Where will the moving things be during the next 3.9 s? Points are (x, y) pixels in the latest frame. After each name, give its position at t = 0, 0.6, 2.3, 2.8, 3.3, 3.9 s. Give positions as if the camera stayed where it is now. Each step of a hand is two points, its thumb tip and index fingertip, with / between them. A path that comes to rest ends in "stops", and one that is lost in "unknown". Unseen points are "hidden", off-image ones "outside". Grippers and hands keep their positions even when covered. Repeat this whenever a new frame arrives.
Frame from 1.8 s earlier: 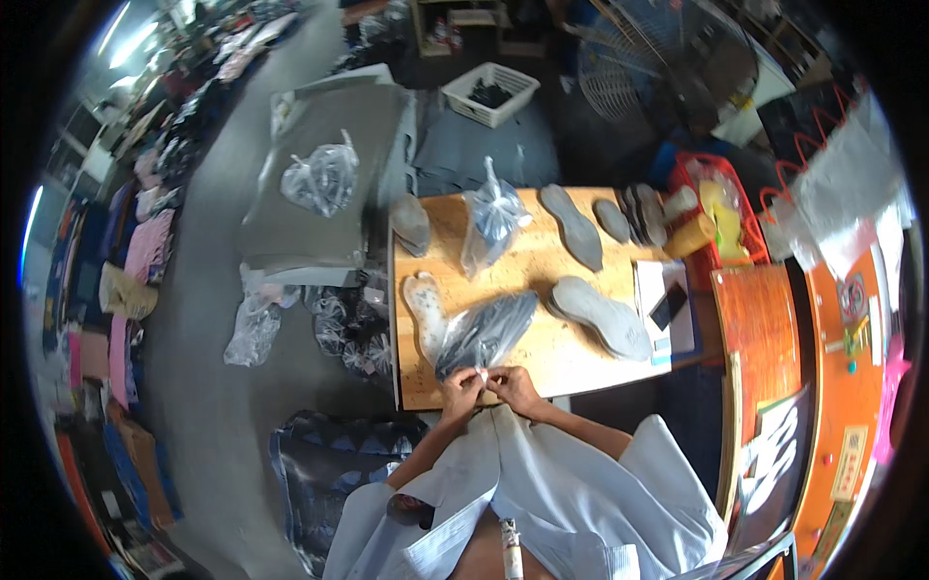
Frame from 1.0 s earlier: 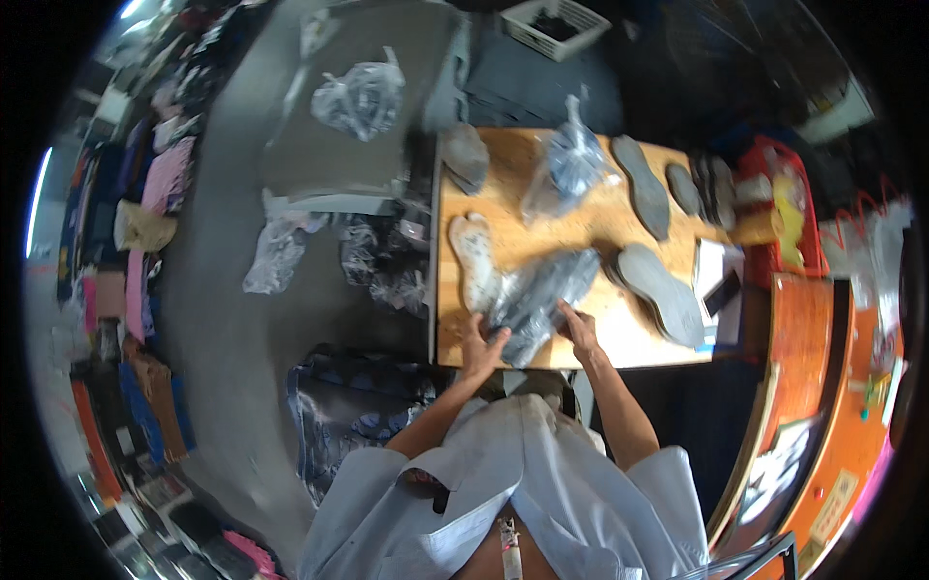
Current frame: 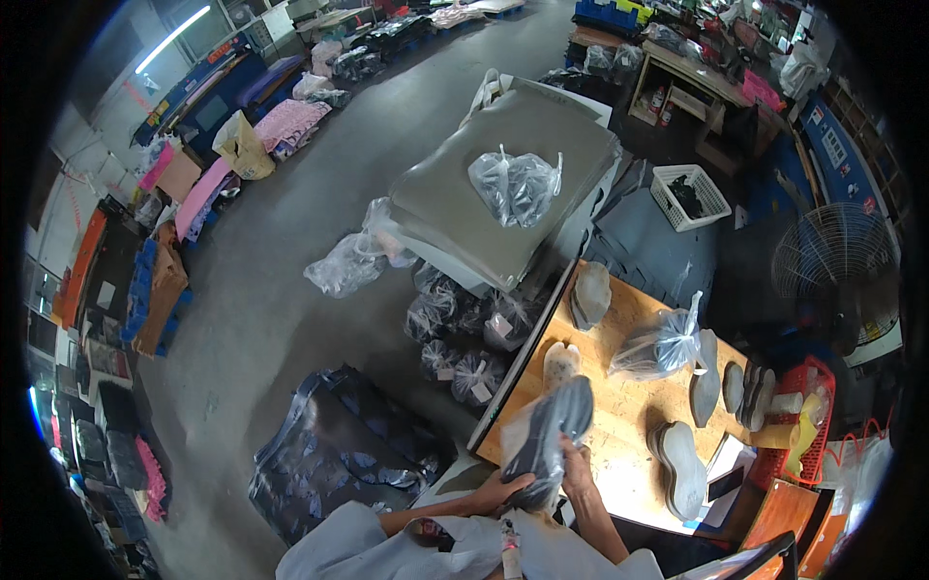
clear plastic bag of dark cut pieces: (546, 439) (473, 187) (473, 187) (473, 187) (473, 187) hidden
grey sole-shaped cutting die: (684, 468) (684, 468) (665, 471) (676, 466) stops
left hand: (534, 473)/(535, 475) (487, 291)/(487, 292) (645, 440)/(624, 435) (668, 430)/(634, 423) (622, 425)/(622, 403) (622, 425)/(622, 403)
right hand: (560, 435)/(555, 434) (513, 307)/(519, 308) (638, 418)/(637, 422) (659, 412)/(665, 417) (704, 476)/(714, 493) (705, 489)/(731, 489)

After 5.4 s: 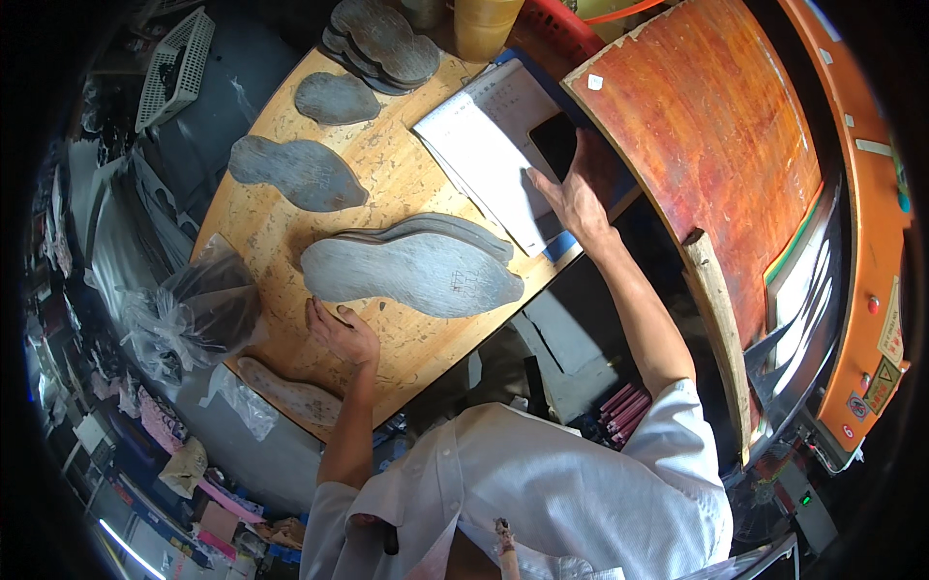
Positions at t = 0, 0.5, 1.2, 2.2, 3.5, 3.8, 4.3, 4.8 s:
black smartphone: (559, 146) (565, 148) (574, 165) (574, 165) hidden hidden hidden hidden
grey sole-shaped cutting die: (412, 274) (412, 274) (408, 272) (613, 483) (769, 438) stops
glossy black leather sheet with cutouts: (801, 307) (801, 307) (801, 307) (801, 307) (790, 331) (784, 317) (781, 306) (795, 321)
left hand: (341, 305)/(315, 296) (342, 305)/(315, 298) (342, 305)/(316, 296) (378, 294)/(365, 269) (761, 272)/(743, 268) (787, 199)/(773, 203) (807, 167)/(797, 152) (773, 236)/(777, 209)
right hand: (535, 172)/(582, 131) (547, 162)/(589, 135) (440, 315)/(410, 247) (602, 498)/(608, 460) (768, 412)/(764, 414) (774, 404)/(762, 408) (772, 409)/(761, 410) (773, 400)/(764, 405)

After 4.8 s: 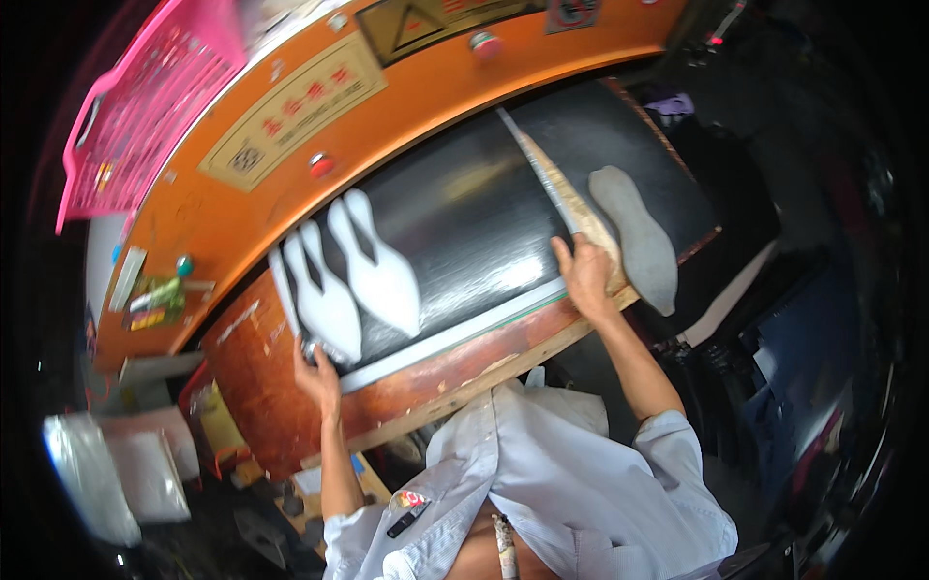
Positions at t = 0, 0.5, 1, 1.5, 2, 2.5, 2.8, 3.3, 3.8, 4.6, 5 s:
glossy black leather sheet with cutouts: (428, 239) (463, 192) stops
left hand: (318, 349)/(303, 339) (451, 298)/(431, 268) (461, 268)/(443, 247) (451, 277)/(429, 255) (455, 266)/(433, 242) (460, 253)/(439, 229) (459, 255)/(437, 230) (457, 255)/(437, 230) (456, 256)/(435, 230) (474, 274)/(452, 243) (489, 271)/(462, 246)
right hand: (555, 240)/(571, 246) (674, 166)/(669, 161) (707, 64)/(706, 69) (714, 8)/(722, 4) (715, 12)/(723, 6) (722, 19)/(724, 18) (717, 5)/(712, 8) (715, 4)/(712, 6) (716, 4)/(714, 7) (702, 50)/(698, 55) (630, 290)/(644, 236)

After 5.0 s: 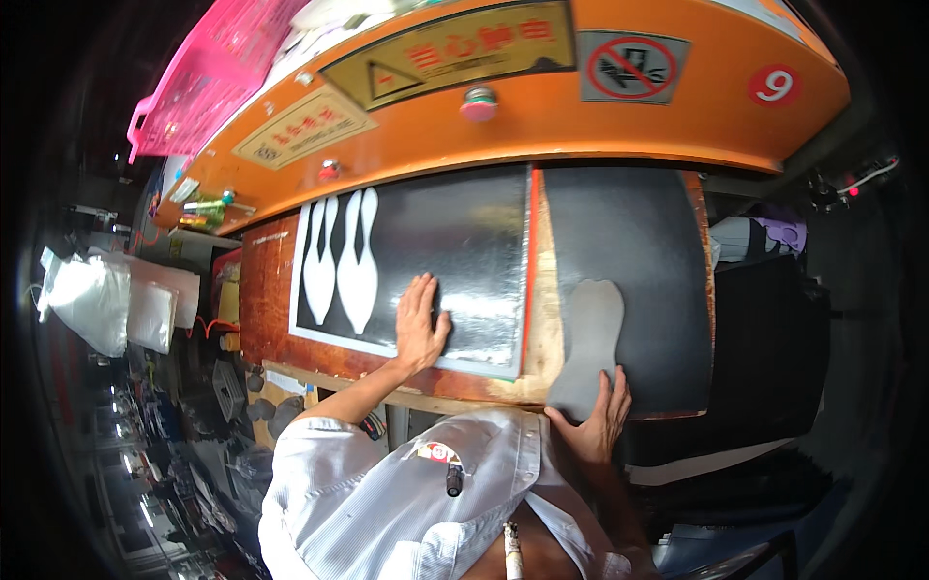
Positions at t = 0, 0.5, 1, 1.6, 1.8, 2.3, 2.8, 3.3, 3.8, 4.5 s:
grey sole-shaped cutting die: (588, 349) (590, 356) (434, 282) (415, 264) (416, 259) (410, 204) (413, 205) (416, 206) (419, 206) (474, 286)
glossy black leather sheet with cutouts: (421, 264) (421, 264) (421, 264) (421, 264) (421, 264) (407, 216) (408, 186) (411, 183) (402, 221) (402, 282)
large reddish-brown wooden board: (443, 380) (443, 380) (443, 380) (443, 380) (443, 380) (426, 298) (424, 230) (419, 229) (411, 297) (383, 390)
white cutting pad: (359, 286) (359, 286) (359, 286) (359, 286) (359, 286) (359, 222) (393, 204) (406, 200) (378, 219) (375, 309)
dark grey rectangular mat: (631, 275) (631, 275) (631, 275) (631, 275) (631, 275) (628, 242) (642, 201) (617, 205) (576, 253) (515, 296)
left hand: (443, 314)/(431, 281) (378, 368)/(379, 358) (377, 378)/(377, 376) (384, 387)/(383, 382) (382, 381)/(383, 375) (374, 303)/(375, 299) (381, 232)/(381, 235) (380, 231)/(381, 235) (385, 293)/(384, 284) (397, 350)/(396, 341)
right hand: (552, 409)/(605, 371) (572, 396)/(614, 360) (424, 327)/(451, 279) (404, 300)/(433, 265) (457, 315)/(474, 295) (476, 244)/(485, 238) (487, 137)/(495, 137) (451, 237)/(460, 229) (446, 292)/(467, 279) (446, 327)/(478, 283)

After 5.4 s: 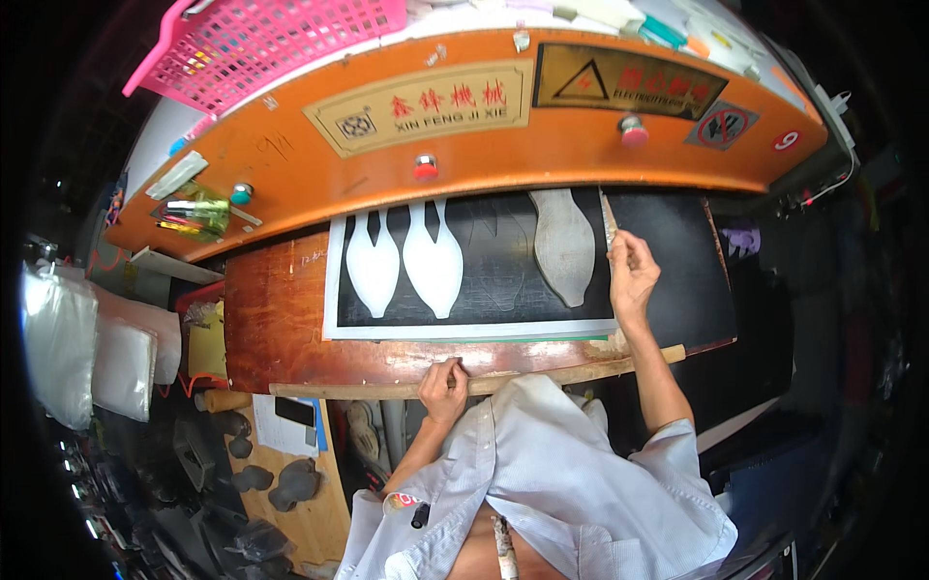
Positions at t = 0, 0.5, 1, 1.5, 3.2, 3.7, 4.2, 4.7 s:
grey sole-shaped cutting die: (563, 239) (561, 228) (559, 216) (557, 205) (681, 357) stops
glossy black leather sheet with cutouts: (476, 254) (471, 198) (477, 211) (482, 224) (515, 303) (509, 322) (509, 314) (494, 306)
large reddish-brown wooden board: (476, 360) (478, 250) (483, 238) (482, 297) (445, 429) stops
white cutting pad: (434, 267) (463, 218) (471, 207) (464, 262) (452, 371) stops
dark grey rectangular mat: (675, 265) (696, 221) (690, 221) (678, 246) (679, 291) stops
black forked leather shoe upper: hidden hidden hidden hidden (579, 326) (392, 247) (482, 293) (275, 299)
black forked leather shoe upper: (498, 261) hidden hidden hidden (534, 350) (534, 350) (498, 300) (280, 300)
left hand: (456, 364)/(456, 359) (449, 257)/(449, 252) (447, 245)/(444, 243) (460, 308)/(457, 300) (592, 396)/(608, 353) (437, 316)/(449, 286) (475, 291)/(466, 304) (268, 317)/(262, 299)
right hand: (619, 239)/(613, 239) (626, 190)/(624, 195) (541, 256)/(549, 242) (553, 306)/(560, 300) (612, 392)/(592, 380) (574, 412)/(564, 418) (564, 400)/(539, 395) (559, 397)/(532, 397)

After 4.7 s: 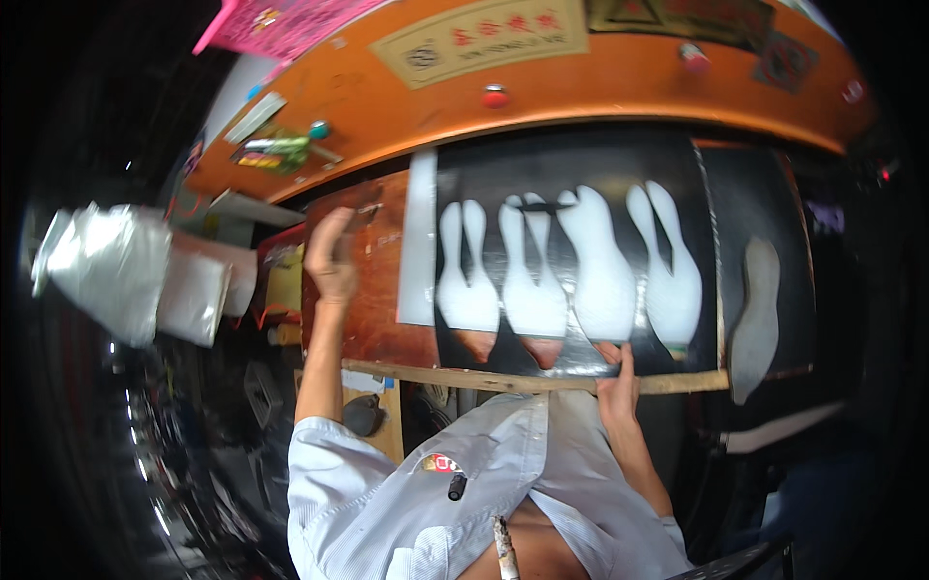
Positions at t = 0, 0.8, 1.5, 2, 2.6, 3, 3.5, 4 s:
grey sole-shaped cutting die: (756, 316) (756, 316) (756, 316) (758, 305) (481, 217) (449, 202) (464, 182) hidden
glossy black leather sheet with cutouts: (570, 246) (569, 248) (567, 254) (553, 250) (553, 228) (553, 228) (549, 204) (551, 184)
large reddish-brown wooden board: (515, 377) (515, 377) (515, 377) (515, 377) (515, 377) (515, 377) (510, 297) (515, 207)
white cutting pad: (534, 302) (534, 302) (534, 302) (534, 302) (534, 302) (534, 302) (517, 255) (511, 165)
dark grey rectangular mat: (758, 249) (758, 249) (758, 249) (758, 249) (758, 249) (758, 249) (750, 213) (766, 173)
black forked leather shoe upper: (353, 225) (372, 293) (372, 293) (372, 293) (372, 293) (372, 293) (372, 246) (375, 196)
left hand: (341, 242)/(336, 224) (436, 337)/(438, 348) (411, 296)/(412, 308) (423, 298)/(417, 312) (435, 306)/(426, 318) (439, 310)/(429, 323) (432, 289)/(433, 295) (432, 209)/(434, 225)
right hand: (628, 346)/(601, 344) (681, 383)/(668, 387) (701, 371)/(712, 375) (740, 345)/(769, 316) (493, 283)/(514, 231) (450, 259)/(468, 214) (613, 173)/(615, 172) (706, 100)/(708, 110)

